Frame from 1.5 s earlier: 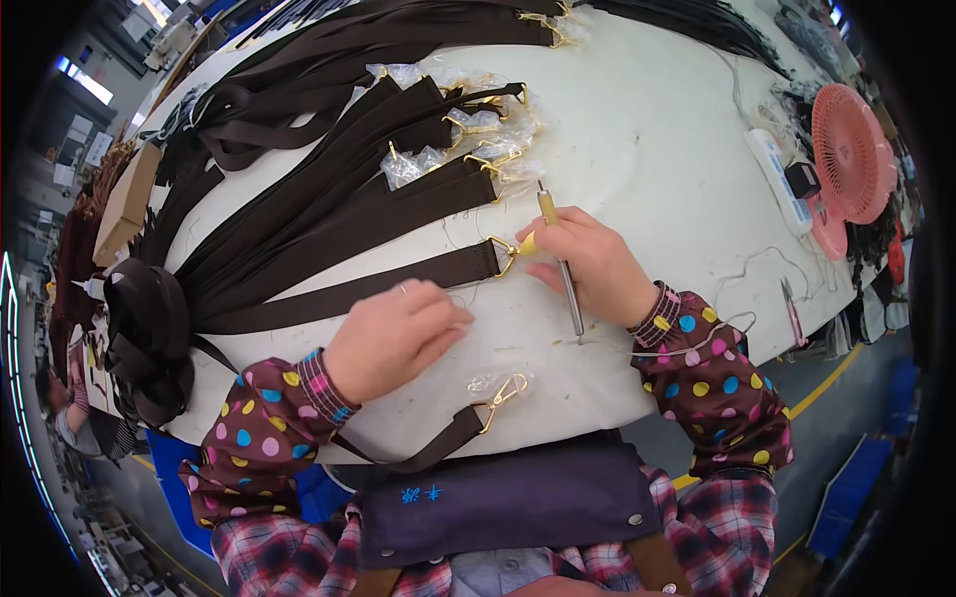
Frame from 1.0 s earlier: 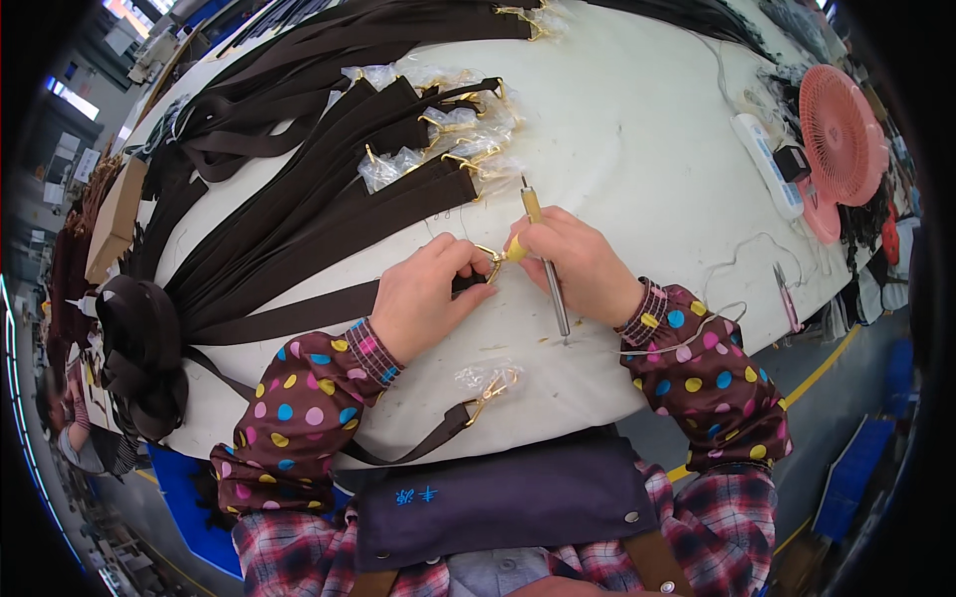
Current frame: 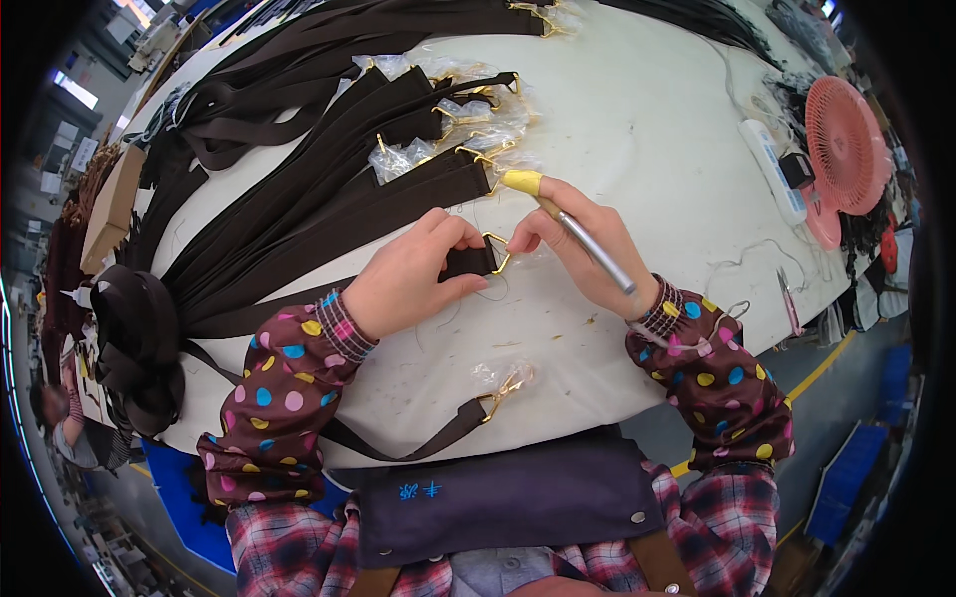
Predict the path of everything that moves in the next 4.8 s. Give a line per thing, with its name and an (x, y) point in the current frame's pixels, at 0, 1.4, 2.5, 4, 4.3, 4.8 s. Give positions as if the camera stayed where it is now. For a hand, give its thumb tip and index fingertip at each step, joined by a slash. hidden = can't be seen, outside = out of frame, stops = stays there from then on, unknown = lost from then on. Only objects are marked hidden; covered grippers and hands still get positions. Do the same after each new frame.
silver corded thread-burning pen: (583, 239) (562, 229) (556, 232) (560, 229) (563, 220) (558, 222)
left hand: (480, 288)/(472, 253) (475, 276)/(467, 269) (469, 275)/(466, 266) (469, 260)/(461, 252) (467, 244)/(457, 242) (467, 244)/(459, 243)
right hand: (527, 221)/(516, 206) (499, 254)/(521, 246) (488, 259)/(517, 249) (492, 251)/(521, 242) (497, 240)/(519, 232) (491, 242)/(520, 232)

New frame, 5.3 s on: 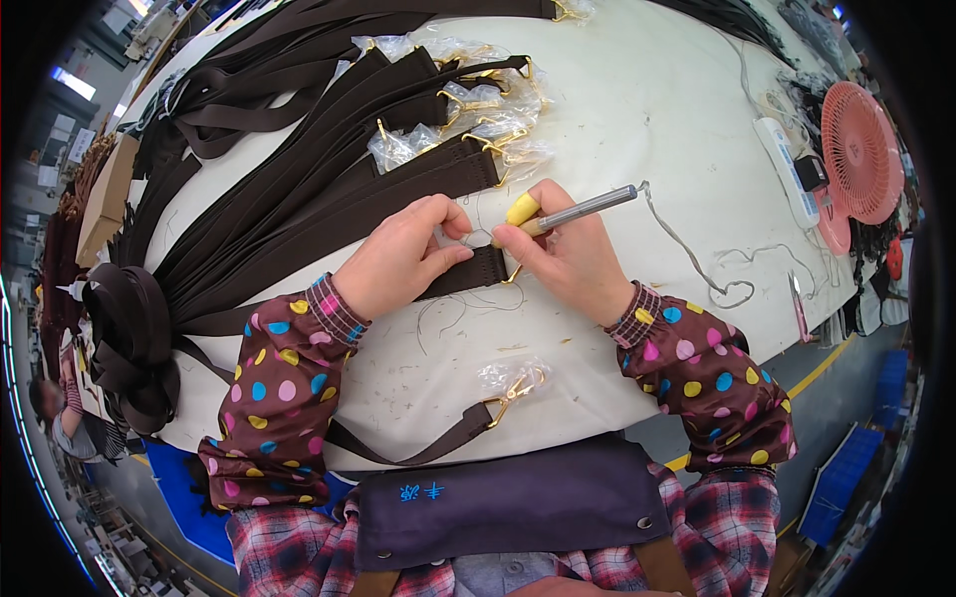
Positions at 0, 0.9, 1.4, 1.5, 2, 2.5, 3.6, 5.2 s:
silver corded thread-burning pen: (572, 213) (555, 215) (581, 229) (582, 229) (587, 216) (586, 215) (564, 252) (562, 251)
dark brown strap with gold clasp: (466, 272) (464, 270) (466, 270) (461, 264) (470, 272) (468, 275) (437, 272) (465, 269)
left hand: (465, 250)/(457, 237) (465, 238)/(454, 239) (462, 248)/(448, 222) (479, 268)/(463, 229) (482, 253)/(474, 240) (486, 253)/(475, 248) (633, 562)/(687, 553) (453, 294)/(457, 267)
right hand: (495, 234)/(524, 221) (490, 239)/(514, 227) (516, 226)/(522, 216) (520, 227)/(521, 223) (523, 221)/(515, 220) (524, 217)/(515, 219) (534, 259)/(532, 228) (530, 248)/(524, 223)

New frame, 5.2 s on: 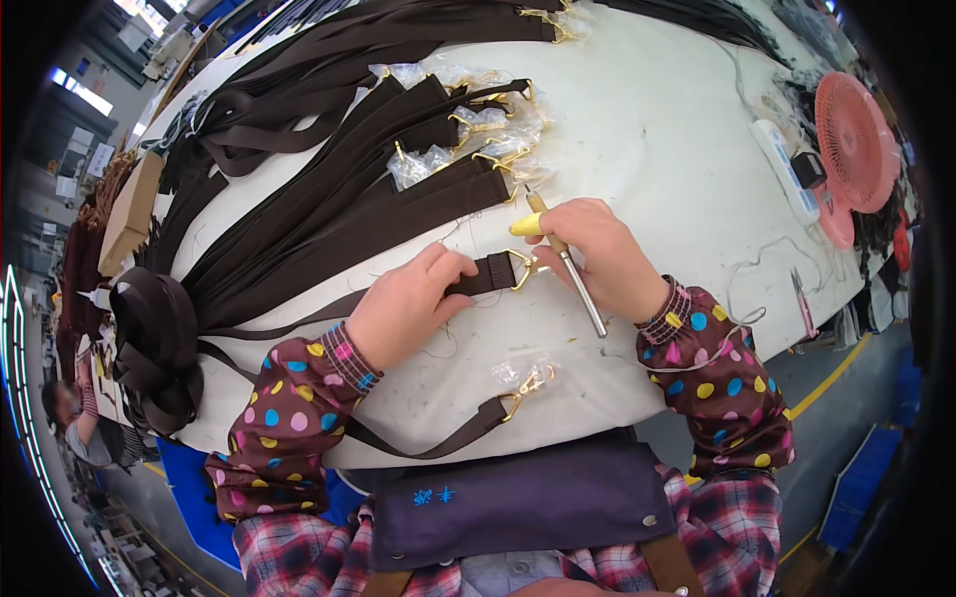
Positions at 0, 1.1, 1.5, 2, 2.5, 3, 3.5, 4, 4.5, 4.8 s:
silver corded thread-burning pen: (565, 258) (565, 244) (564, 244) (576, 234) (572, 237) (571, 237) (575, 234) (565, 230) (560, 232) (569, 227)
left hand: (466, 302)/(469, 277) (481, 286)/(472, 279) (481, 285)/(474, 278) (488, 277)/(492, 269) (492, 273)/(491, 266) (491, 268)/(489, 261) (493, 261)/(487, 256) (485, 248)/(478, 248) stops
right hand: (535, 257)/(529, 233) (510, 265)/(529, 255) (508, 265)/(529, 256) (520, 258)/(536, 249) (517, 261)/(533, 248) (518, 258)/(534, 248) (517, 257)/(535, 247) (512, 246)/(527, 237) (506, 248)/(528, 233) (514, 241)/(533, 231)

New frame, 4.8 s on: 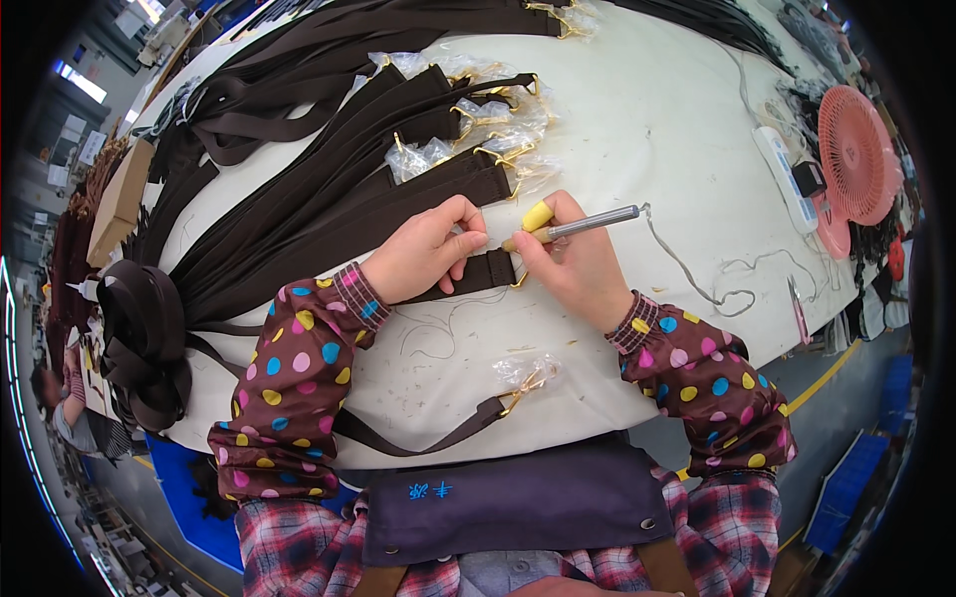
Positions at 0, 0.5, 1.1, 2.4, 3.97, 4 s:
silver corded thread-burning pen: (572, 227) (575, 224) (569, 226) (597, 235) (586, 237) (586, 237)
dark brown strap with gold clasp: (475, 273) (476, 274) (476, 274) (460, 334) stops
dark brown strap with gold clasp: (465, 188) (465, 188) (465, 188) (487, 263) stops
left hand: (486, 244)/(476, 241) (495, 242)/(479, 241) (492, 239)/(478, 230) (470, 284)/(470, 244) (500, 269)/(491, 259) (500, 268)/(491, 259)
right hand: (515, 239)/(535, 229) (518, 238)/(532, 232) (515, 238)/(530, 230) (544, 227)/(547, 214) (535, 256)/(548, 247) (535, 256)/(548, 247)

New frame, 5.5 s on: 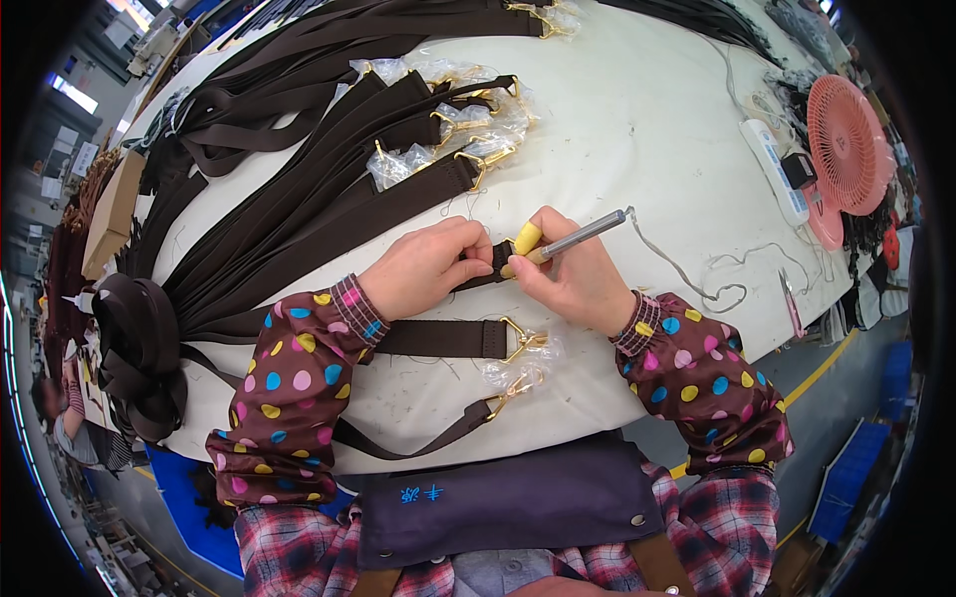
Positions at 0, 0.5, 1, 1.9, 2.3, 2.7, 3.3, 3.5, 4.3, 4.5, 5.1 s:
silver corded thread-burning pen: (568, 240) (576, 228) (565, 228) (566, 225) (568, 226) (564, 225) (561, 228) (559, 227) (582, 216) (597, 224) (576, 234)
left hand: (485, 271)/(477, 262) (478, 241)/(471, 241) (480, 235)/(473, 238) (474, 228)/(469, 233) (478, 235)/(467, 230) (475, 246)/(465, 239) (476, 233)/(469, 236) (476, 233)/(469, 236) (467, 287)/(445, 249) (465, 278)/(455, 259) (480, 266)/(468, 260)
right hand: (515, 263)/(528, 252) (518, 244)/(533, 237) (515, 238)/(530, 230) (516, 235)/(531, 231) (511, 240)/(532, 229) (508, 242)/(530, 227) (506, 244)/(528, 228) (505, 244)/(529, 229) (525, 225)/(541, 218) (535, 229)/(551, 218) (516, 256)/(531, 243)

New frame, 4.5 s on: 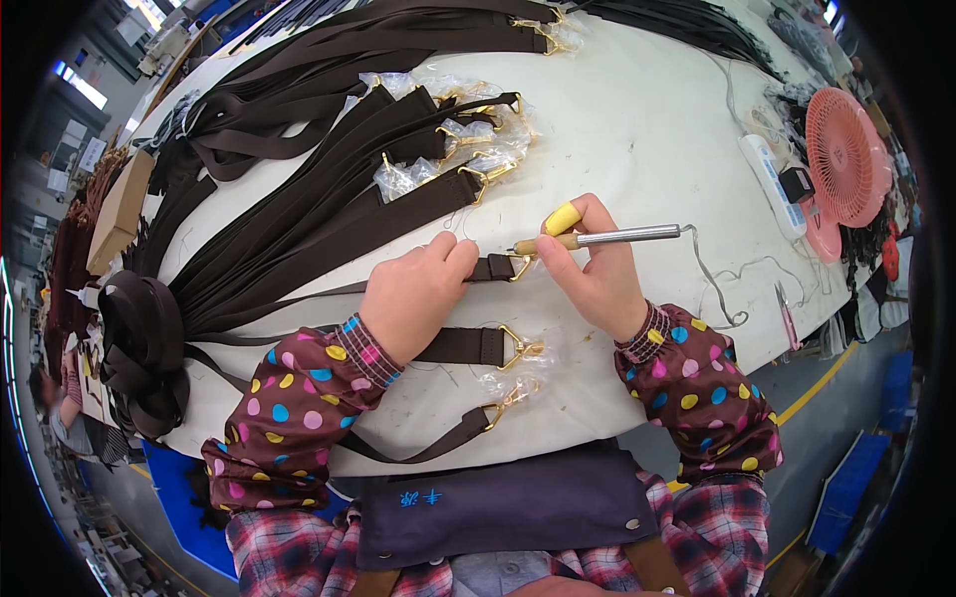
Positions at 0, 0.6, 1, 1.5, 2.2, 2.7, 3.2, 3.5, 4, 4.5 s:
silver corded thread-burning pen: (595, 239) (575, 248) (567, 250) (565, 250) (585, 228) (568, 230) (564, 231) (575, 230) (574, 239) (569, 240)
dark brown strap with gold clasp: (484, 269) (482, 274) (486, 276) (485, 276) (482, 273) (486, 275) (486, 275) (471, 276) (474, 283) (472, 284)
left hand: (467, 289)/(457, 270) (481, 277)/(470, 272) (479, 261)/(469, 262) (478, 259)/(468, 260) (485, 246)/(475, 245) (483, 238)/(477, 242) (484, 238)/(477, 242) (461, 249)/(452, 239) (486, 276)/(487, 265) (486, 271)/(488, 263)
right hand: (534, 243)/(550, 232) (516, 268)/(530, 256) (511, 273)/(527, 257) (509, 272)/(526, 256) (527, 240)/(540, 237) (519, 243)/(530, 236) (517, 243)/(529, 234) (520, 243)/(532, 237) (519, 263)/(533, 247) (516, 265)/(531, 250)

